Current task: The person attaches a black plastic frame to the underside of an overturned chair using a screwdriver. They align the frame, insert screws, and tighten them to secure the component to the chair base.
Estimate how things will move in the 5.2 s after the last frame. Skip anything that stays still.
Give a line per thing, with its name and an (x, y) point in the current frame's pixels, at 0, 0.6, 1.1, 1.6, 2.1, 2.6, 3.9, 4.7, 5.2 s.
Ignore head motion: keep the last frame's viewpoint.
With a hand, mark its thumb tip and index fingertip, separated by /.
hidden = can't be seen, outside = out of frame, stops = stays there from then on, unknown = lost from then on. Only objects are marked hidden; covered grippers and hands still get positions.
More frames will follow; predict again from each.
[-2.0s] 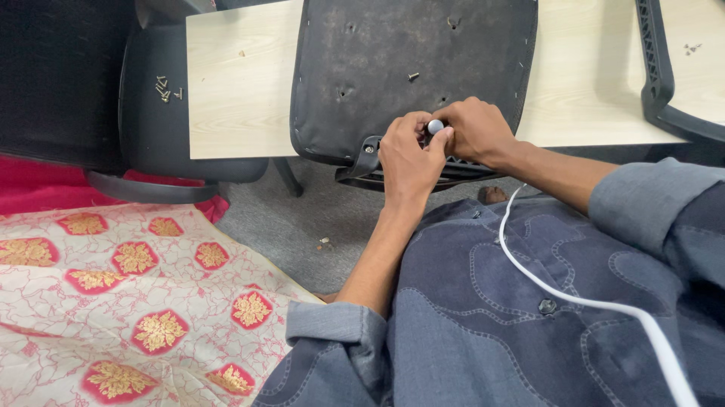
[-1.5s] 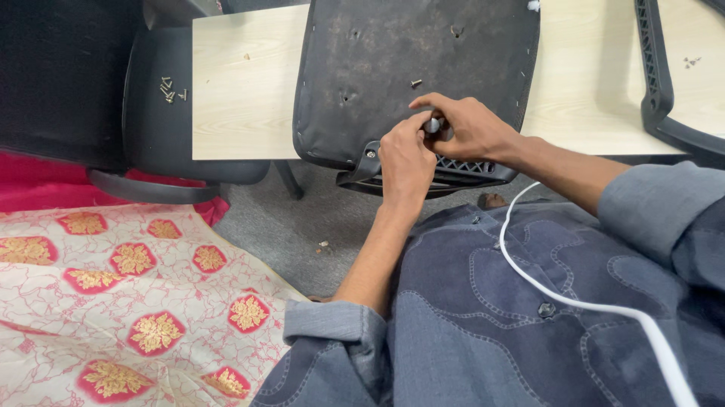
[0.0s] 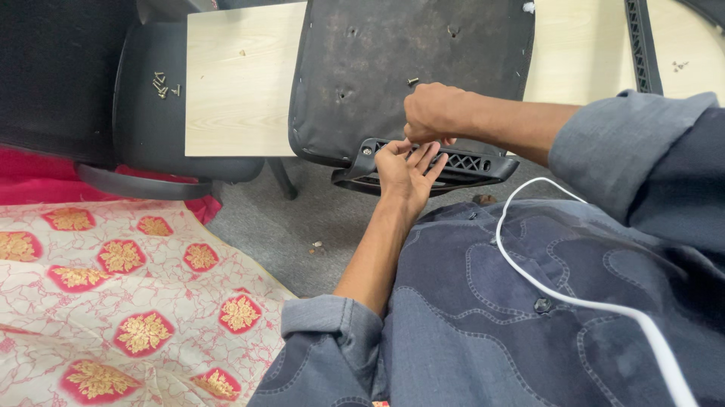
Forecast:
black plastic armrest frame: (428, 171) (428, 171) (428, 171) (428, 171) (428, 171) (428, 171) (408, 182) (414, 185) (412, 179)
left hand: (407, 145)/(412, 144) (396, 143)/(414, 137) (387, 136)/(422, 144) (382, 138)/(413, 145) (385, 146)/(416, 144) (390, 143)/(417, 144) (393, 147)/(434, 152) (424, 166)/(440, 164) (421, 160)/(438, 161)
right hand: (416, 130)/(436, 137) (419, 141)/(434, 141) (416, 137)/(431, 143) (431, 147)/(425, 141) (412, 156)/(442, 164) (429, 167)/(429, 158) (422, 178)/(434, 166) (426, 180)/(437, 173) (421, 182)/(437, 172)

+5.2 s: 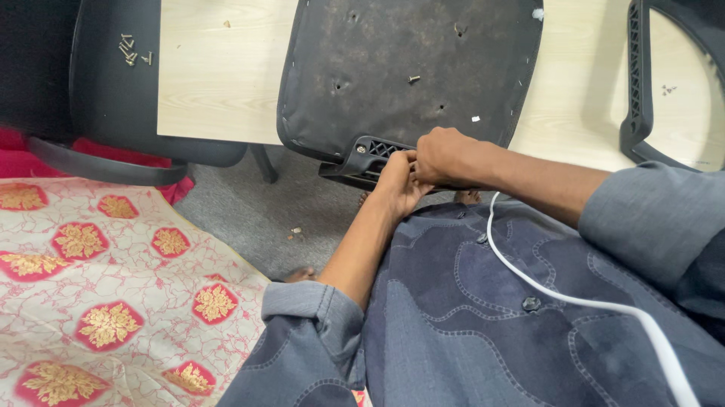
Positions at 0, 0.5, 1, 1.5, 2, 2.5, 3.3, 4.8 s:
small black screwdriver with silver cap: hidden (415, 168) (419, 168) (439, 151) (452, 141) (456, 144) (423, 138) (464, 114)
black plastic armrest frame: (408, 171) (408, 169) (408, 169) (407, 162) (406, 150) (416, 148) (416, 151) (444, 146)
left hand: (417, 152)/(434, 154) (419, 158)/(433, 160) (424, 147)/(435, 156) (435, 131)/(454, 145) (466, 145)/(451, 137) (467, 140)/(463, 126) (410, 165)/(415, 145) (440, 128)/(464, 114)
right hand: (417, 174)/(432, 166) (434, 182)/(436, 170) (428, 160)/(451, 170) (451, 139)/(457, 163) (463, 136)/(468, 149) (450, 142)/(449, 152) (458, 136)/(458, 147) (460, 139)/(438, 120)

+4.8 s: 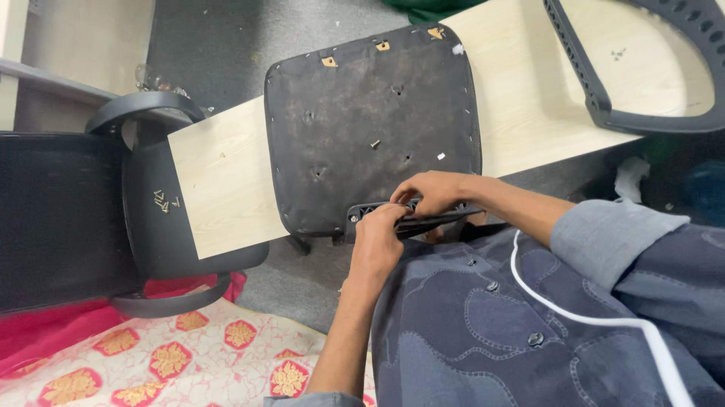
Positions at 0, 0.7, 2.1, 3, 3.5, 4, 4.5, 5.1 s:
black plastic armrest frame: (412, 219) (404, 223) (382, 215) (395, 224) (397, 227) (399, 230) stops
left hand: (391, 227)/(407, 209) (406, 213)/(410, 184) (407, 205)/(398, 192) (417, 228)/(391, 188) (393, 218)/(396, 205) (411, 224)/(396, 201) (427, 226)/(413, 209) (408, 220)/(409, 205)
right hand: (420, 216)/(396, 201) (416, 216)/(391, 193) (416, 211)/(401, 201) (400, 192)/(415, 192) (407, 206)/(415, 192) (410, 200)/(422, 201) (421, 210)/(431, 215) (423, 207)/(434, 200)

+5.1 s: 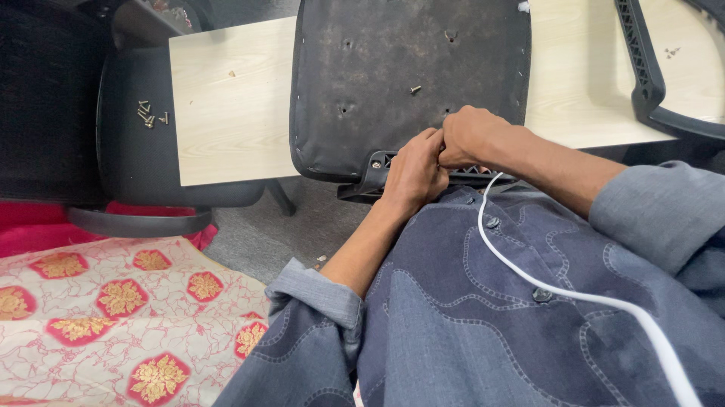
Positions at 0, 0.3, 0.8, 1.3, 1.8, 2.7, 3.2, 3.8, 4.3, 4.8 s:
right hand: (456, 156)/(466, 154) (451, 162)/(463, 164) (448, 155)/(462, 159) (450, 155)/(465, 169) (449, 152)/(464, 154) (448, 154)/(460, 150) (454, 152)/(466, 160) (449, 153)/(463, 164) (448, 157)/(455, 157) (445, 157)/(453, 165)

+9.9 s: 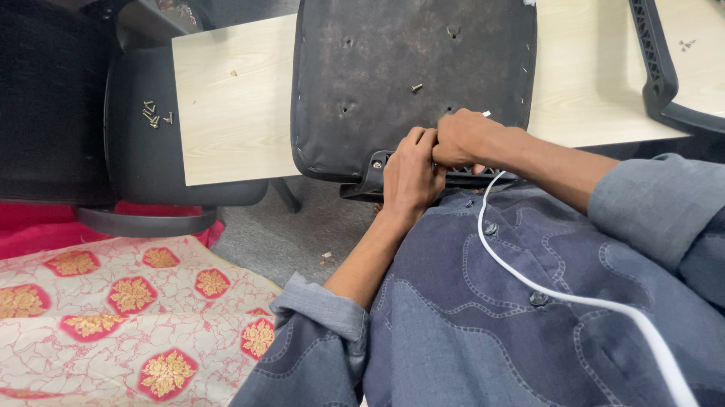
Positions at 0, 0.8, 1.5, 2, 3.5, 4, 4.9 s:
right hand: (449, 156)/(460, 163) (446, 157)/(455, 147) (448, 153)/(450, 139) (447, 156)/(458, 156) (449, 155)/(453, 146) (449, 155)/(457, 152) (448, 151)/(461, 158)

